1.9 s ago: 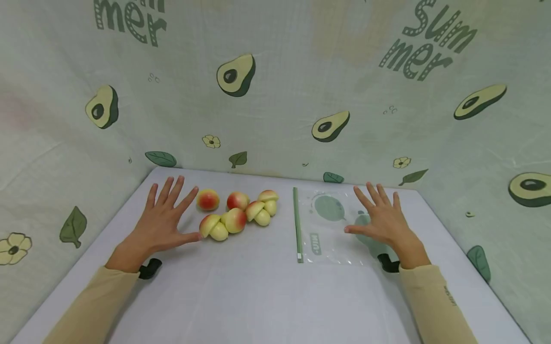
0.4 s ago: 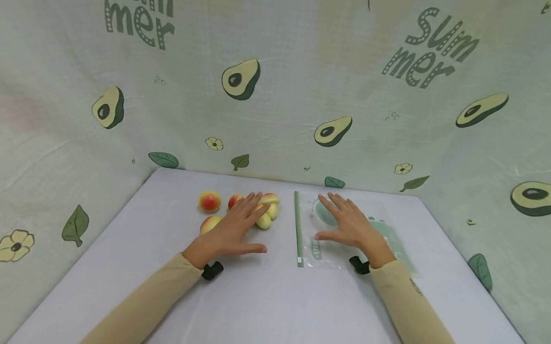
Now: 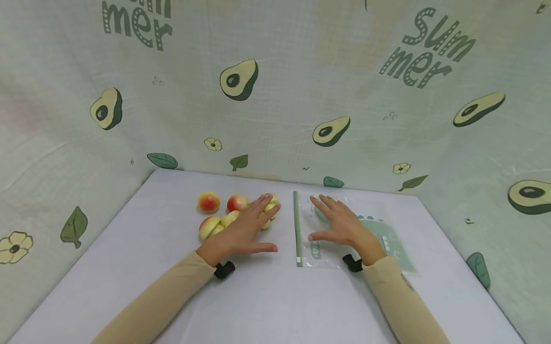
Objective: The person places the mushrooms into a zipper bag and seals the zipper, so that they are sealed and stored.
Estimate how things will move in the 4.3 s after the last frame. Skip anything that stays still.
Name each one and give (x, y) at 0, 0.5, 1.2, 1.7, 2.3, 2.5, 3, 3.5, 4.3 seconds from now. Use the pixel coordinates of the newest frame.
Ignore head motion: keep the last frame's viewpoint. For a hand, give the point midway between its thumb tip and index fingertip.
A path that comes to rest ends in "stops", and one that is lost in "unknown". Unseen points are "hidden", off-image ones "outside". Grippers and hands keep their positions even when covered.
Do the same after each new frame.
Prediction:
left hand: (279, 229) (287, 229) (298, 229) (298, 230) (298, 230) (297, 230) (298, 231) (299, 232) (301, 234)
right hand: (313, 219) (311, 222) (307, 225) (305, 228) stops

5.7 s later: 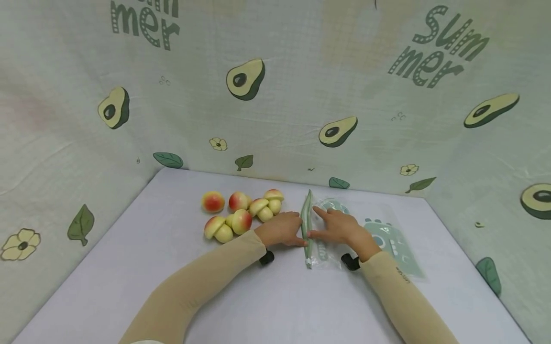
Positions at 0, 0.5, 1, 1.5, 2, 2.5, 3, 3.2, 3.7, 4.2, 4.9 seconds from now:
right hand: (313, 222) (312, 222) (314, 226) (316, 225) (317, 220) (313, 219) (315, 219) (315, 218) (322, 217) (325, 216) (319, 216)

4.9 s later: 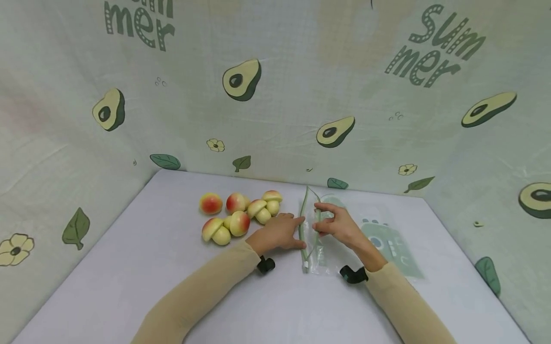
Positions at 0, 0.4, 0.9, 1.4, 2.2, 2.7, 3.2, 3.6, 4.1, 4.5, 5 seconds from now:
yellow mushroom with red-tinted cap: (216, 232) (216, 232) (216, 232) (216, 232) (216, 232) (216, 232) (216, 232) (218, 233) (217, 234) (218, 236) (230, 239)
left hand: (307, 234) (309, 233) (307, 233) (288, 221) (248, 221) (233, 227) (220, 228) (215, 232) (214, 233) (216, 235) (228, 239)

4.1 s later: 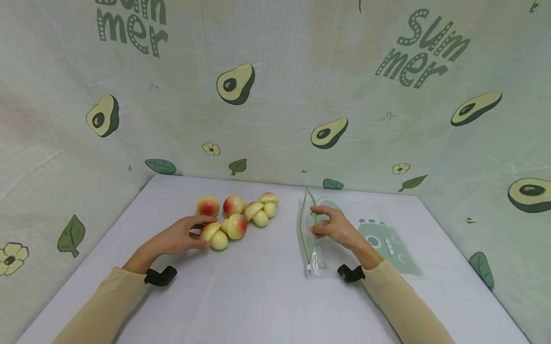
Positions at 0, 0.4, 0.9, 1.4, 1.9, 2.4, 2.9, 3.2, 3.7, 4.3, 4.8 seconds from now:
yellow mushroom with red-tinted cap: (214, 237) (215, 239) (227, 242) (254, 244) (275, 237) (284, 222) (291, 218) (293, 218) (296, 218) (300, 218) (301, 217)
left hand: (211, 236) (213, 238) (225, 242) (253, 243) (275, 237) (284, 222) (293, 217) (295, 218) (299, 217) stops

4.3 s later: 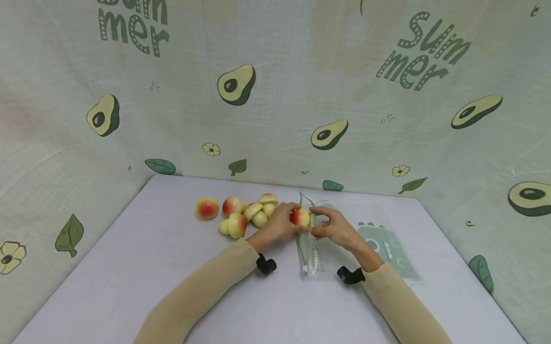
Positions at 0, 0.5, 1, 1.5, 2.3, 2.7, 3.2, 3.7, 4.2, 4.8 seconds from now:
left hand: (304, 220) (303, 219) (303, 219) (305, 218) (305, 219) (308, 219) (308, 219) (299, 221) (289, 224) (272, 224)

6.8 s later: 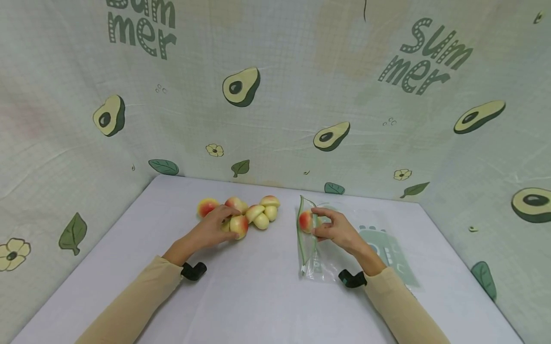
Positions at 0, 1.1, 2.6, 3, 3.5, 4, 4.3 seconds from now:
yellow mushroom with red-tinted cap: (236, 226) (237, 227) (241, 230) (247, 233) (251, 235) (260, 232) (269, 231)
left hand: (239, 229) (239, 229) (244, 231) (249, 234) (254, 236) (264, 234) (273, 234)

